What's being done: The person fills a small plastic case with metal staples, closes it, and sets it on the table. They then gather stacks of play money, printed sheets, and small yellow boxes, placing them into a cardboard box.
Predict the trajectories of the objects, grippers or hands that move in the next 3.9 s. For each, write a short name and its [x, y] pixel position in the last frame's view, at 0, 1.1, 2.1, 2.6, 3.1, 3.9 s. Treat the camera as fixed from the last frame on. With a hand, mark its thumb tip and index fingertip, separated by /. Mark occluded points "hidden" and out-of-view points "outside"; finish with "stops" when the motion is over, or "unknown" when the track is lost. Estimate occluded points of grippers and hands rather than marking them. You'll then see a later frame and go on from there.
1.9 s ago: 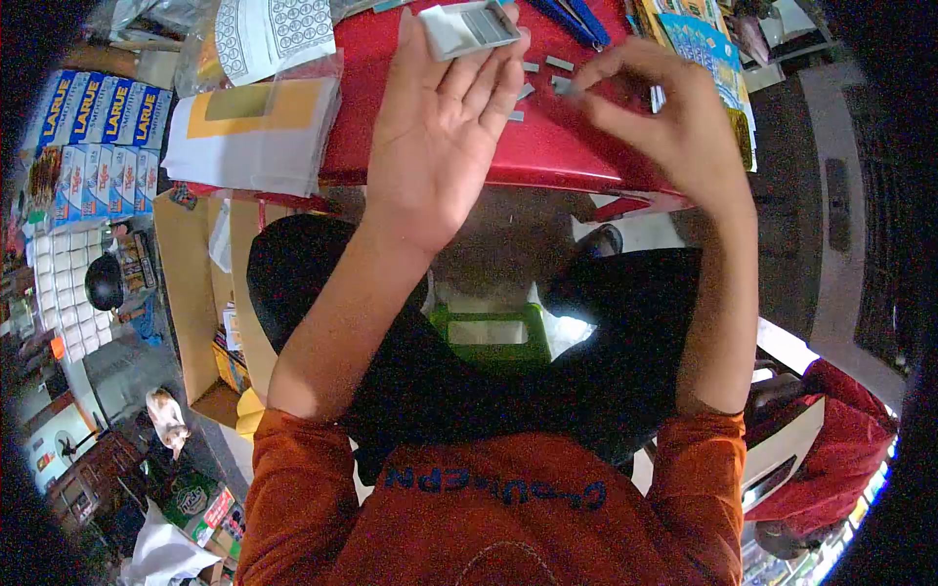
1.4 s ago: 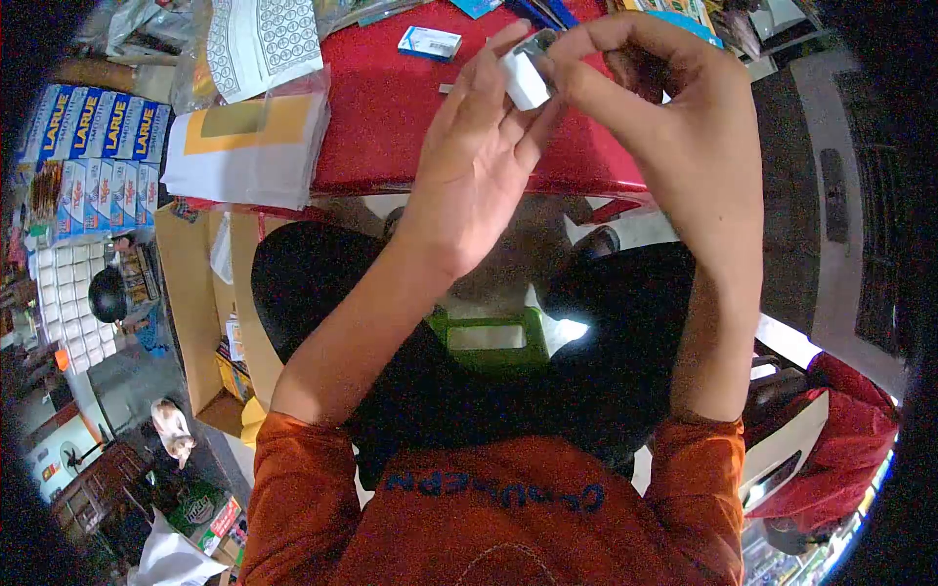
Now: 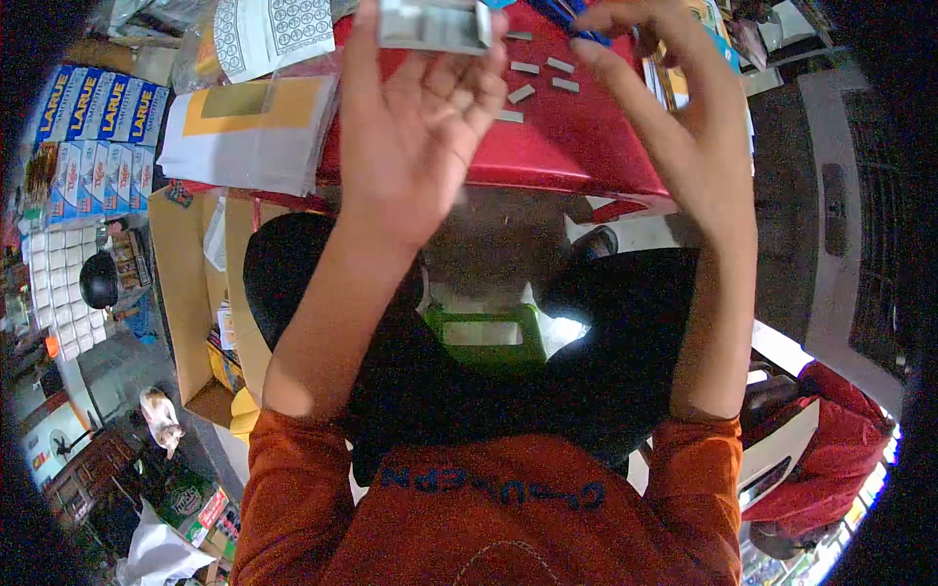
small white staple tray: [434, 23] [534, 65] [518, 66] [535, 77] [445, 40] [427, 39]
strip of metal staples: [566, 85] [554, 65] [539, 73] hidden hidden hidden
strip of metal staples: [560, 64] [560, 64] [560, 64] [560, 64] [560, 64] [530, 72]
left hand: [347, 31]/[450, 9] [472, 36]/[522, 23] [452, 36]/[531, 51] [458, 36]/[543, 58] [362, 29]/[475, 16] [332, 50]/[436, 22]
right hand: [589, 52]/[594, 24] [604, 104]/[612, 86] [579, 101]/[582, 73] [600, 104]/[558, 64] [617, 31]/[606, 13] [562, 80]/[562, 61]

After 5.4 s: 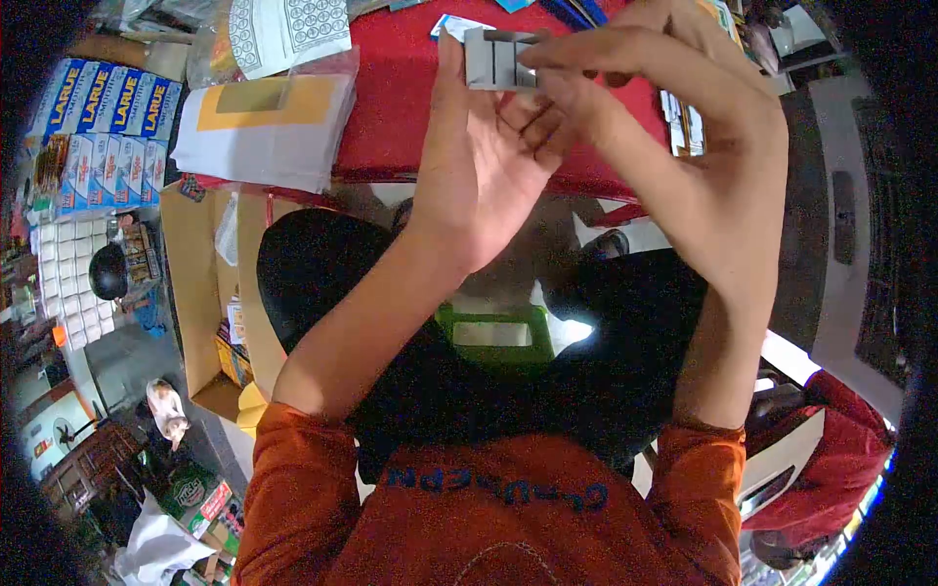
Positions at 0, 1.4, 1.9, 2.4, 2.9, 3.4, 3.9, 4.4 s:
small white staple tray: [507, 60] [524, 52] [536, 60] [411, 21] [451, 28] [517, 49] [437, 23] [439, 22]
strip of metal staples: [526, 62] [531, 42] hidden hidden hidden hidden hidden hidden
strip of metal staples: [537, 69] [537, 69] [537, 69] [537, 69] [559, 26] [533, 45] hidden hidden
strip of metal staples: [526, 117] [526, 117] [526, 117] [526, 117] [526, 117] [526, 117] [526, 117] [533, 85]
left hand: [409, 45]/[524, 45] [453, 41]/[507, 17] [470, 40]/[529, 30] [332, 44]/[410, 11] [366, 42]/[434, 18] [464, 36]/[520, 34] [358, 28]/[432, 9] [365, 25]/[436, 9]
right hand: [571, 93]/[554, 48] [564, 72]/[563, 47] [578, 50]/[597, 25] [563, 66]/[566, 40] [581, 39]/[574, 24] [555, 44]/[578, 47] [573, 67]/[586, 46] [560, 94]/[567, 76]

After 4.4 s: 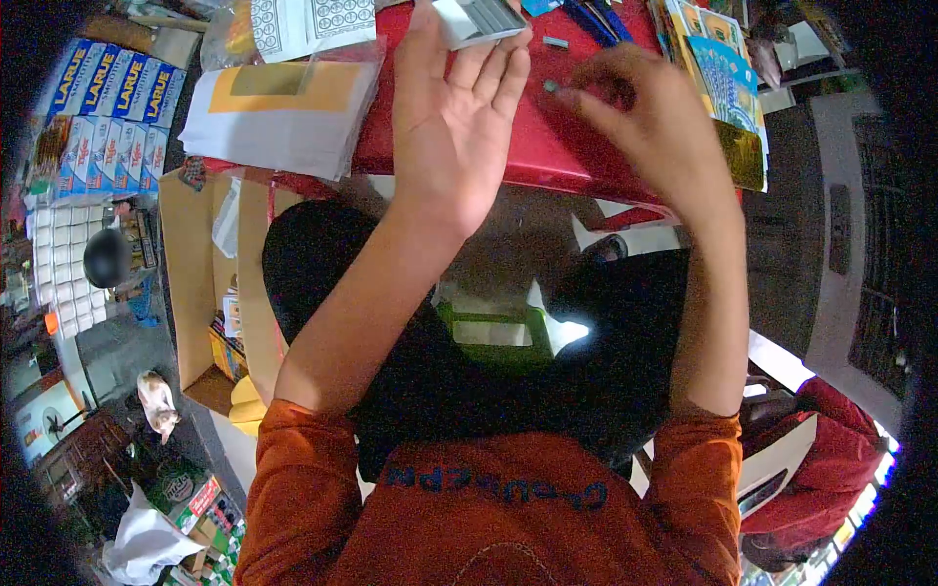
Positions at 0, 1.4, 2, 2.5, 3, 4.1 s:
small white staple tray: [479, 19] [527, 43] [540, 47] [392, 13] [422, 30] [517, 45]
strip of metal staples: [554, 88] [549, 41] hidden hidden hidden hidden
left hand: [409, 13]/[474, 6] [469, 22]/[528, 28] [465, 23]/[533, 30] [323, 36]/[406, 3] [348, 45]/[411, 18] [422, 41]/[504, 34]
right hand: [584, 99]/[590, 82] [585, 56]/[589, 41] [588, 52]/[588, 46] [545, 89]/[553, 64] [542, 79]/[547, 73] [560, 80]/[571, 24]

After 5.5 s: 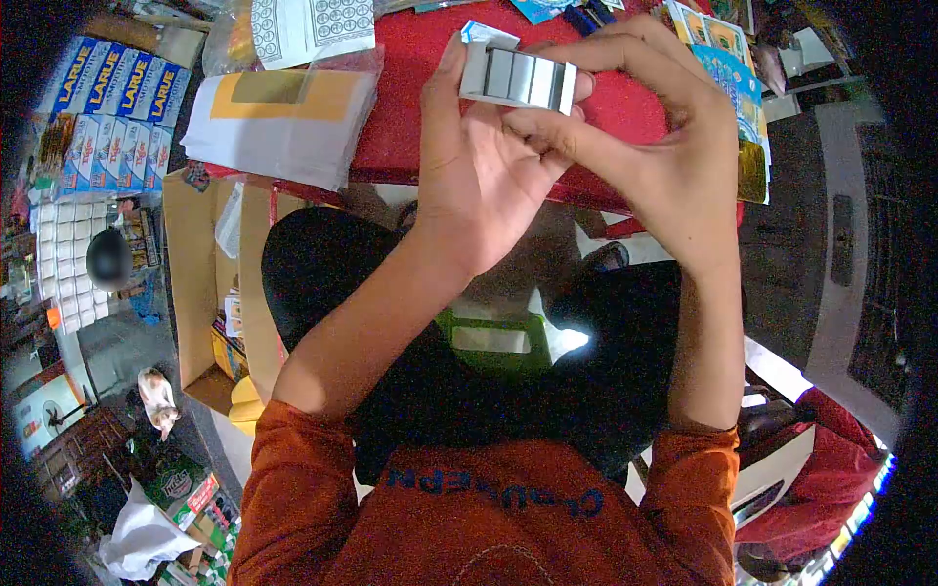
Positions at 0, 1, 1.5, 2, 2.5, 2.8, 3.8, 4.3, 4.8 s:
small white staple tray: [517, 78] [414, 36] [405, 39] [527, 88] [582, 138] [589, 149] [587, 148] stops
strip of metal staples: [554, 50] [554, 50] [547, 57] [609, 56] [608, 115] [584, 119] [569, 127] hidden hidden
left hand: [426, 50]/[538, 55] [332, 48]/[438, 12] [315, 50]/[422, 12] [445, 44]/[549, 87] [527, 71]/[605, 126] [533, 73]/[608, 135] [528, 67]/[611, 136] [536, 65]/[608, 136] [525, 63]/[603, 127]
right hand: [543, 120]/[551, 62] [593, 63]/[596, 42] [564, 63]/[576, 48] [638, 78]/[631, 52] [642, 138]/[634, 104] [627, 142]/[614, 104] [640, 160]/[611, 118] [645, 159]/[613, 112] [638, 167]/[608, 117]

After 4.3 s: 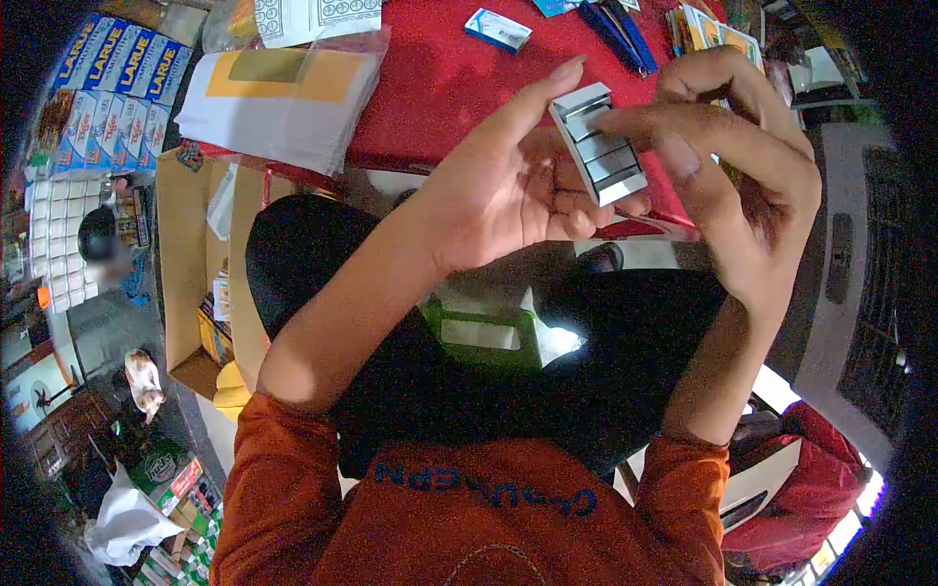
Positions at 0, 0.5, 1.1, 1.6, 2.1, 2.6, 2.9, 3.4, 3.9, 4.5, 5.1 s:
small white staple tray: [598, 144] [595, 139] [583, 122] [590, 114] [596, 139] [597, 149] [597, 148] [580, 138] [562, 132] [577, 111] [584, 97]
left hand: [552, 56]/[620, 135] [540, 53]/[616, 126] [527, 48]/[602, 125] [519, 41]/[613, 123] [538, 51]/[616, 133] [549, 57]/[624, 142] [547, 54]/[621, 139] [519, 46]/[599, 108] [499, 42]/[586, 98] [525, 46]/[603, 97] [524, 51]/[609, 85]
right hand: [664, 162]/[631, 110] [656, 170]/[627, 116] [648, 151]/[615, 99] [660, 129]/[630, 82] [644, 148]/[627, 91] [660, 154]/[637, 103] [658, 175]/[637, 117] [605, 213]/[590, 71] [593, 180]/[578, 81] [585, 164]/[586, 62] [591, 156]/[593, 48]

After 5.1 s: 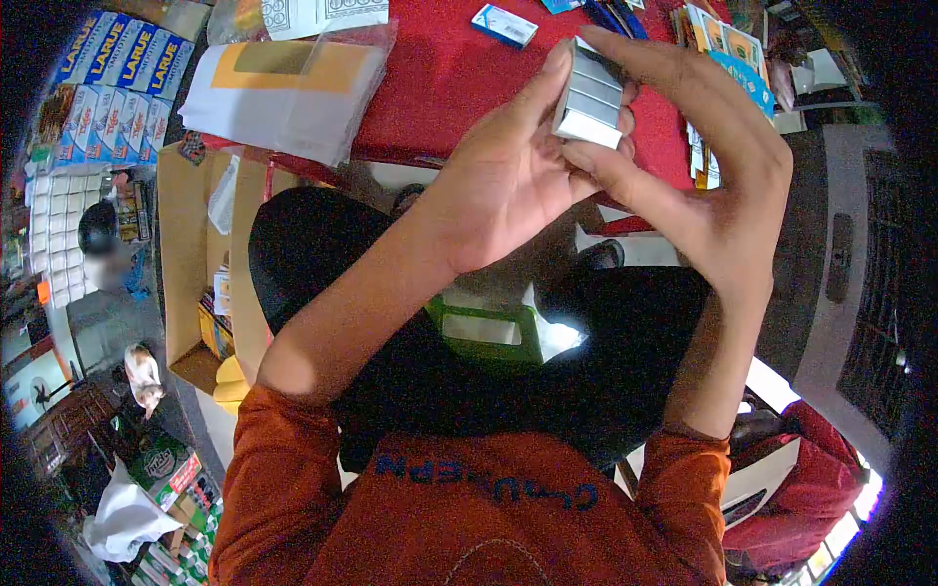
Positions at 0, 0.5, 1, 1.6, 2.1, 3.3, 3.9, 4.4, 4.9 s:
small white staple tray: [592, 92] [579, 75] [560, 56] [552, 48] [604, 37] [628, 81] [646, 78] [682, 66] [676, 112]
blue and white staple box sleeve: [504, 25] [504, 25] [504, 25] [504, 25] [511, 23] [556, 75] [560, 66] [570, 53] [593, 115]
left hand: [533, 45]/[616, 81] [502, 34]/[589, 52] [487, 14]/[582, 43] [497, 21]/[542, 46] [522, 33]/[523, 29] [569, 106]/[589, 35] [570, 99]/[593, 28] [527, 12]/[586, 28] [559, 50]/[614, 98]
right hand: [598, 150]/[602, 44] [556, 156]/[572, 36] [600, 119]/[578, 80] [613, 97]/[605, 49] [656, 55]/[639, 29] [676, 89]/[658, 69] [697, 91]/[676, 70] [735, 87]/[708, 61] [722, 115]/[698, 86]

